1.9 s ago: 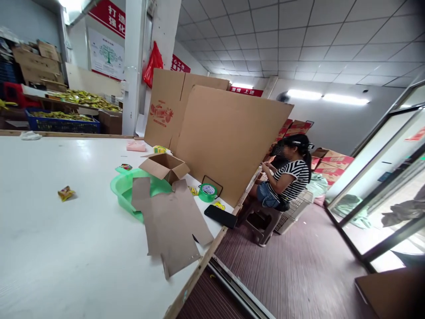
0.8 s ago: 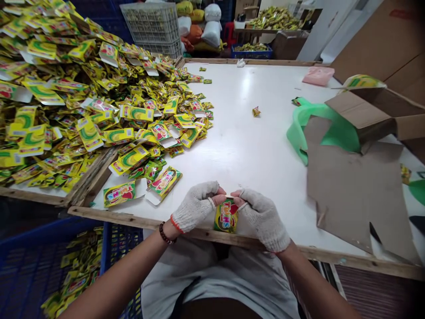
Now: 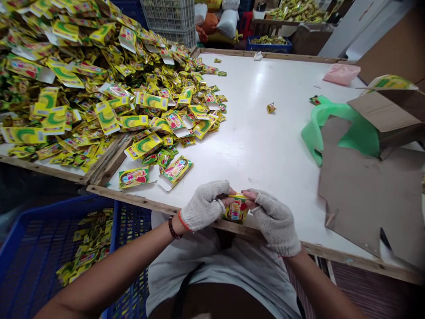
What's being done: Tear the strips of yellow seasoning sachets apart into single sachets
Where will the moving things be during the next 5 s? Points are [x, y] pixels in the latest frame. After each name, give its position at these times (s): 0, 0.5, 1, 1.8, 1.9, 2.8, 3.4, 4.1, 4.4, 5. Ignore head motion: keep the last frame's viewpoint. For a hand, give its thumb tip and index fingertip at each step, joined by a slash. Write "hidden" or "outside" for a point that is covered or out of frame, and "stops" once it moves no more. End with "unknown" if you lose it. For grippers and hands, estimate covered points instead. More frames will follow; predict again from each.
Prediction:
yellow-green seasoning box: [235, 208] [228, 184] hidden hidden hidden hidden hidden hidden hidden hidden
yellow-green seasoning box: [176, 170] [176, 175] [235, 199] [232, 203] [232, 205] hidden hidden hidden hidden hidden
yellow-green seasoning box: [135, 177] [135, 177] [135, 177] [135, 177] [135, 177] [135, 177] [230, 201] [230, 206] [230, 207] [228, 210]
left hand: [234, 199]/[237, 196] [192, 158]/[188, 157] [226, 195]/[242, 186] [231, 190]/[232, 181] [232, 189]/[232, 187] [180, 184]/[182, 172] [227, 189]/[224, 177] [231, 190]/[232, 184] [235, 187]/[232, 193] [228, 210]/[232, 209]
right hand: [251, 204]/[244, 194] [238, 182]/[232, 177] [240, 190]/[239, 169] [243, 190]/[238, 181] [243, 191]/[237, 186] unknown

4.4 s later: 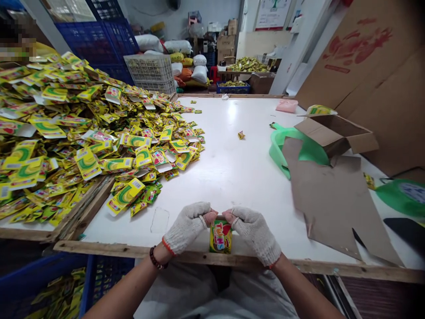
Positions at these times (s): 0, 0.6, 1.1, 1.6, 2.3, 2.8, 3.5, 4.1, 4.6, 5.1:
yellow-green seasoning box: [126, 196] [126, 196] [129, 191] [223, 230] [220, 236] [221, 240] hidden hidden hidden hidden
yellow-green seasoning box: hidden hidden hidden hidden hidden hidden [157, 161] [225, 224] [227, 235] [229, 236]
left hand: [217, 214]/[216, 220] [214, 240]/[218, 238] [133, 198]/[129, 184] [216, 225]/[206, 210] [215, 221]/[215, 214] [215, 230]/[217, 234] [157, 170]/[160, 158] [217, 218]/[208, 205] [221, 221]/[222, 217] [223, 215]/[221, 220]
right hand: [228, 215]/[222, 218] [234, 238]/[223, 228] [170, 289]/[160, 263] [226, 232]/[219, 217] [228, 219]/[221, 211] [230, 227]/[221, 223] outside/[141, 295] [223, 219]/[219, 198] [237, 222]/[233, 216] [235, 216]/[229, 220]

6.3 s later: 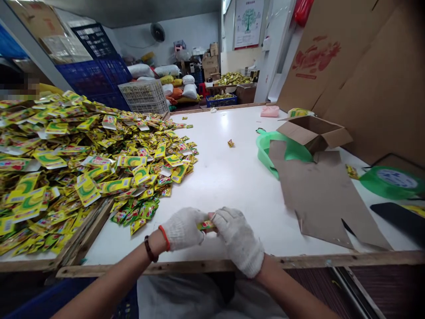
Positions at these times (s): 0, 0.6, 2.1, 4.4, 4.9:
yellow-green seasoning box: [207, 226] [219, 234] [199, 244] hidden hidden
yellow-green seasoning box: hidden hidden hidden [99, 212] [206, 235]
left hand: [202, 227]/[207, 224] [217, 229]/[207, 215] [200, 232]/[203, 233] [108, 209]/[106, 206] [206, 227]/[198, 220]
right hand: [217, 227]/[209, 218] [227, 228]/[224, 216] [217, 238]/[209, 232] unknown

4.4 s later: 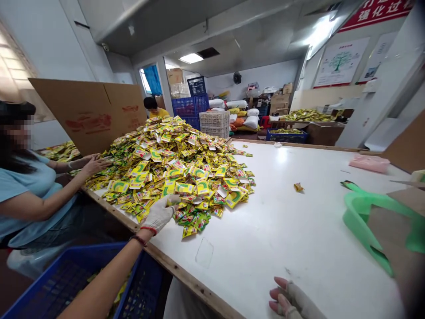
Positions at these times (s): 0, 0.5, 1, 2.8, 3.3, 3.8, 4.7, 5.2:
yellow-green seasoning box: [174, 204] [262, 290] [266, 301] hidden hidden hidden hidden hidden
yellow-green seasoning box: hidden hidden hidden [213, 182] [272, 280] [271, 304] [271, 307] [250, 276]
left hand: [180, 205]/[178, 201] [265, 279]/[253, 263] [261, 281]/[261, 276] [218, 189]/[216, 184] [266, 268]/[260, 253] [268, 276]/[264, 270] [269, 293]/[268, 301] [247, 244]/[247, 231]

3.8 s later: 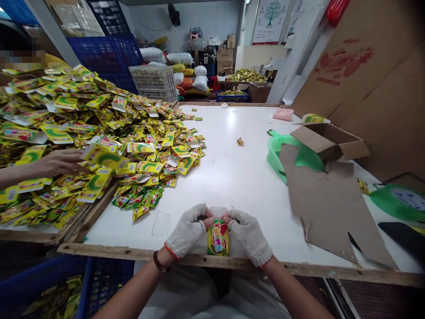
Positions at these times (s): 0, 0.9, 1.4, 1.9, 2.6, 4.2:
yellow-green seasoning box: [218, 237] [218, 240] [201, 226] [211, 236] [212, 226] hidden
yellow-green seasoning box: hidden [158, 185] [158, 185] [158, 185] [158, 185] [216, 241]
left hand: [215, 219]/[213, 215] [215, 231]/[215, 237] [194, 203]/[194, 192] [208, 220]/[207, 220] [185, 210]/[194, 206] [212, 220]/[215, 211]
right hand: [226, 218]/[221, 216] [227, 232]/[220, 229] [211, 214]/[211, 211] [222, 225]/[214, 221] [219, 211]/[217, 208] unknown

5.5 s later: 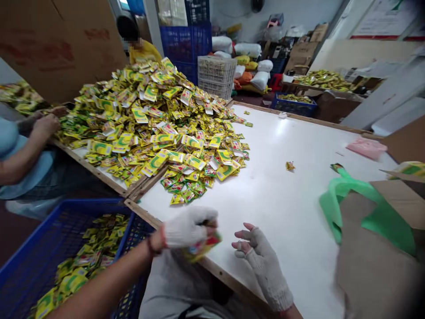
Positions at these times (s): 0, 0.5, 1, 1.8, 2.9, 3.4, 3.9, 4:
yellow-green seasoning box: hidden [209, 164] [229, 207] [241, 255] [241, 260] [198, 236] hidden hidden
left hand: [209, 238]/[209, 237] [200, 169]/[208, 160] [228, 217]/[222, 197] [241, 240]/[238, 234] [242, 245]/[241, 251] [228, 182]/[229, 181] unknown

